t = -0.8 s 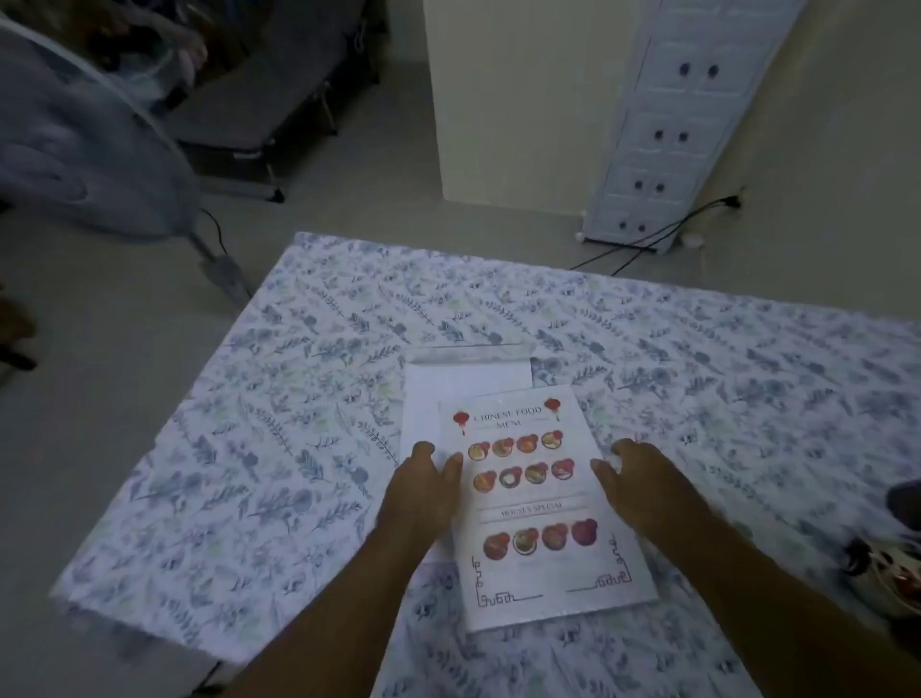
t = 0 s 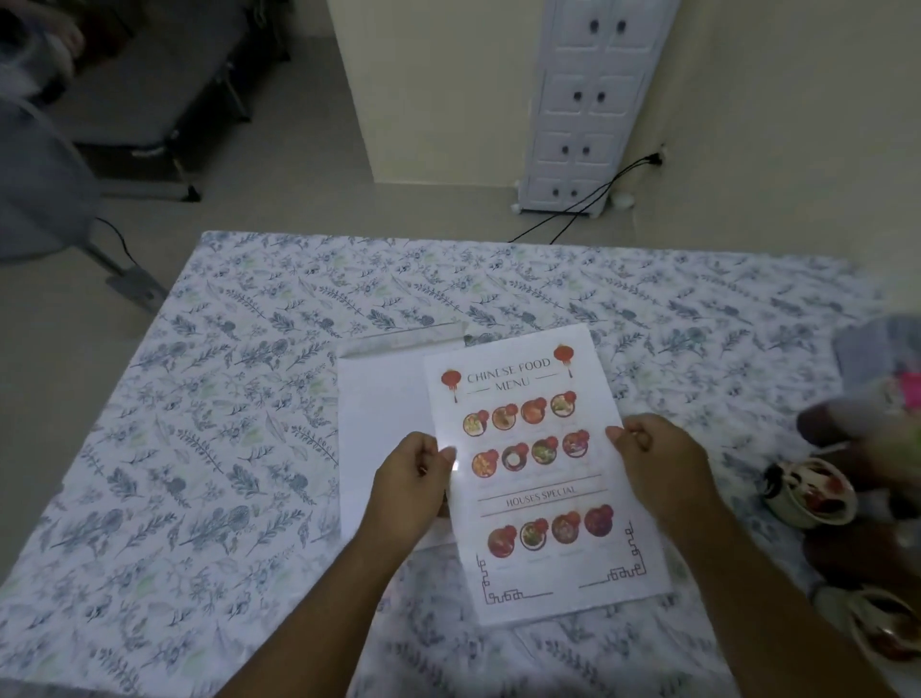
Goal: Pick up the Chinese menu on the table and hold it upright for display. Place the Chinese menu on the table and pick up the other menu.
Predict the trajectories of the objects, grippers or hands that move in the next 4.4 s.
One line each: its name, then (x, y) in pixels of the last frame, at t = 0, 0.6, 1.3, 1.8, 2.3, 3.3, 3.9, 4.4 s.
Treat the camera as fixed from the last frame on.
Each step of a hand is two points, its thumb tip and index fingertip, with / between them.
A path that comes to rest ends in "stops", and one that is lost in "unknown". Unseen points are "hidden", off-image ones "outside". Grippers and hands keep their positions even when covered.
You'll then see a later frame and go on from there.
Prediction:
Chinese food menu in acrylic stand: (540, 469) (650, 411) stops
Thai food menu in acrylic stand: (389, 425) (389, 425) (389, 425) (389, 425) (389, 425) (402, 452) (380, 382) (354, 391)
left hand: (447, 448)/(437, 468) (560, 403)/(552, 423) (555, 409)/(552, 428) (531, 455)/(510, 414) (384, 501)/(351, 460) (317, 485)/(311, 459) (269, 384)/(270, 384) (249, 372)/(257, 367)
right hand: (614, 425)/(616, 436) (750, 413)/(745, 421) (744, 422)/(744, 433) (690, 498)/(720, 446) (459, 511)/(474, 450) (465, 482)/(472, 462) (463, 376)/(463, 380) (433, 370)/(432, 376)

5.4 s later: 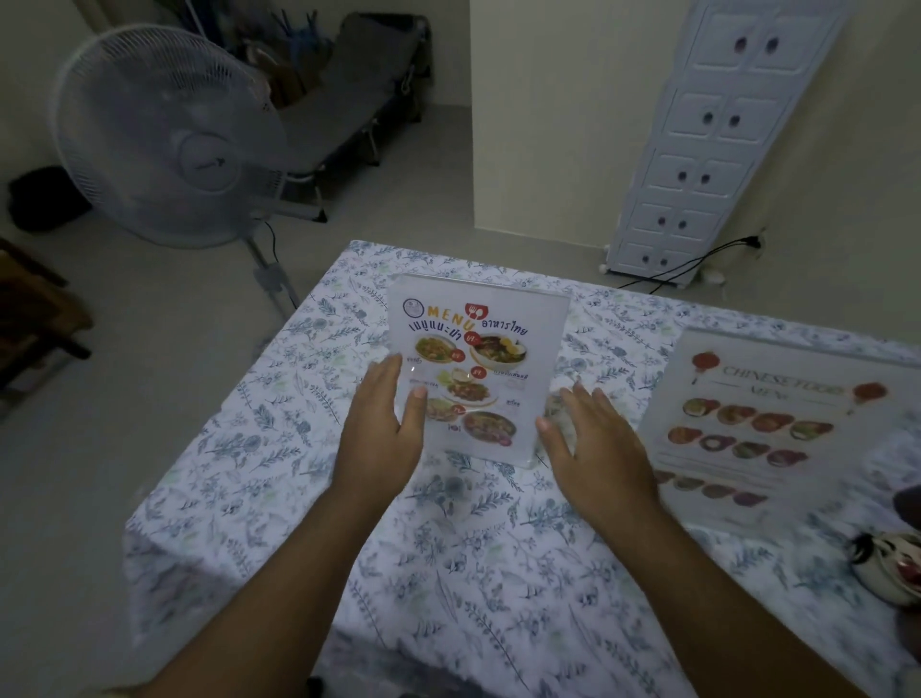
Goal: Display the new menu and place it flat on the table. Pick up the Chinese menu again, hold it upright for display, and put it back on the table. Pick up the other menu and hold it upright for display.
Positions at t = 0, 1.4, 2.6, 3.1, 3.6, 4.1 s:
Chinese food menu in acrylic stand: (748, 438) (787, 361) outside outside outside hidden
left hand: (418, 387)/(398, 354) (717, 335)/(722, 334) (884, 277)/(878, 273) (841, 320)/(802, 282) (542, 397)/(515, 339) (409, 379)/(383, 348)
right hand: (544, 419)/(561, 389) (894, 364)/(898, 389) outside outside (623, 411)/(649, 360) (538, 392)/(547, 388)

